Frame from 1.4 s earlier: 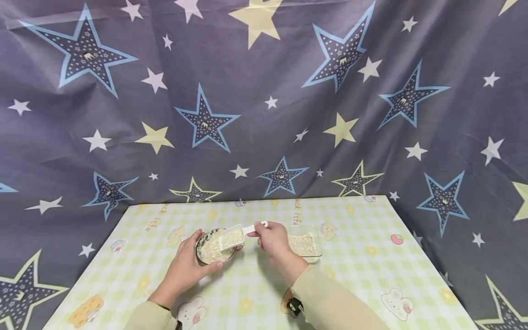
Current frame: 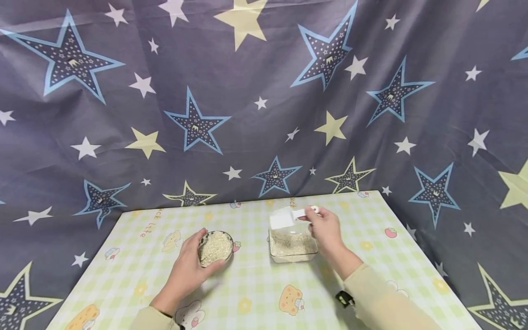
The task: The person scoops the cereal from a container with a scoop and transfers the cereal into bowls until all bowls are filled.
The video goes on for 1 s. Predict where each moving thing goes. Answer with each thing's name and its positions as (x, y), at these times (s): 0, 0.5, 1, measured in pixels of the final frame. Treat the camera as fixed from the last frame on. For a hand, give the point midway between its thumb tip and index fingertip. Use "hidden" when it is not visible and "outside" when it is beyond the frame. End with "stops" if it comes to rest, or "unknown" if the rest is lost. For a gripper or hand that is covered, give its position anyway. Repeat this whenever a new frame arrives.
white plastic scoop: (285, 217) (301, 237) (300, 240)
left hand: (210, 242) (241, 249) (246, 256)
right hand: (297, 208) (312, 226) (310, 230)

